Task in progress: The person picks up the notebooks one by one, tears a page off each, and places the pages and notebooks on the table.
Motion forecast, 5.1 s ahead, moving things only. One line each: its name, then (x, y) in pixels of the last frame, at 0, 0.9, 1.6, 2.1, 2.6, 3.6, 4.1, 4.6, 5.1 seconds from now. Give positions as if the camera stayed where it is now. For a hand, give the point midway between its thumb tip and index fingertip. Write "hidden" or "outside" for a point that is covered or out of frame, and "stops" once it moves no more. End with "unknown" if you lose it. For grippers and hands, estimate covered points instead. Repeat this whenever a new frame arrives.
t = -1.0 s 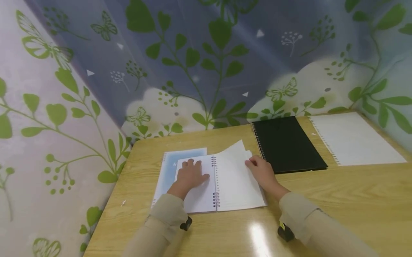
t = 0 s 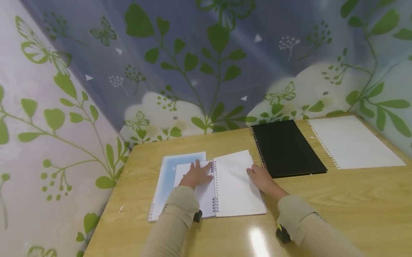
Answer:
right hand: (247, 170) (249, 172) (248, 172) (248, 171) (253, 191) (259, 194) stops

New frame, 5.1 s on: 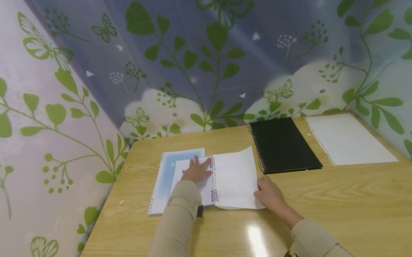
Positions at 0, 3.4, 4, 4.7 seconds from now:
white lined notebook page: (237, 180) hidden (401, 200) (401, 200)

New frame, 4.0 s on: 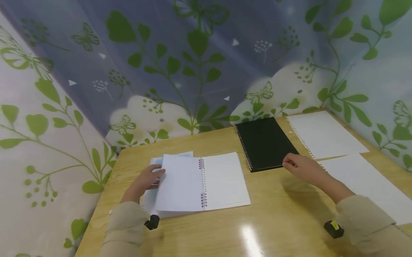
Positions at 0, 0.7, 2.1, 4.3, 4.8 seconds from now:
purple spiral notebook: (202, 183) (203, 182) (222, 175) stops
left hand: (166, 167) (182, 156) (215, 165) (249, 153) (253, 149)
right hand: (279, 163) (218, 160) (229, 155) (285, 152) (292, 148)

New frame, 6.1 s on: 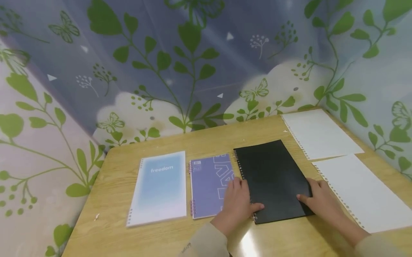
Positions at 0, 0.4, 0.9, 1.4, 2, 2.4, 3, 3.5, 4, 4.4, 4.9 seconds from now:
black spiral notebook: (272, 181) (273, 180) (275, 176) (267, 184) (250, 183) (248, 183) (245, 186) (246, 189) stops
left hand: (252, 190) (256, 190) (248, 174) (231, 138) (215, 148) (206, 154) (195, 170) (192, 179) (191, 179) (210, 169) (235, 160)
right hand: (297, 185) (296, 185) (295, 172) (244, 174) (219, 188) (211, 195) (289, 168) (288, 170) (289, 170) (286, 164) (283, 155)

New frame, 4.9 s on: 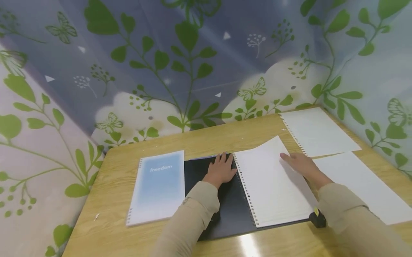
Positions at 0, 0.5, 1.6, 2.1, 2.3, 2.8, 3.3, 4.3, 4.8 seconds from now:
white lined notebook page: (275, 183) (272, 183) (272, 186) (273, 187) (274, 187) (275, 184) (284, 187) (288, 188) (293, 182)
right hand: (281, 153) (279, 152) (281, 160) (282, 160) (283, 160) (295, 176) (305, 187) (306, 187) (308, 176)

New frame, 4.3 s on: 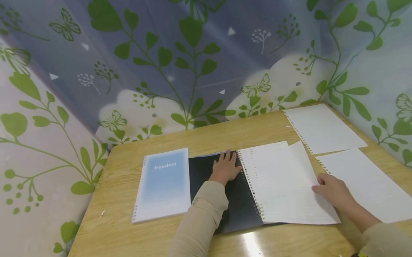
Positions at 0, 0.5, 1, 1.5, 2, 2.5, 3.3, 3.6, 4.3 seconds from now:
white lined notebook page: (294, 186) (299, 179) (287, 173) (271, 157) (250, 135) (245, 129) stops
right hand: (312, 185) (313, 174) (302, 157) (304, 151) (281, 142) (270, 138) (270, 142) (273, 149) (273, 169)

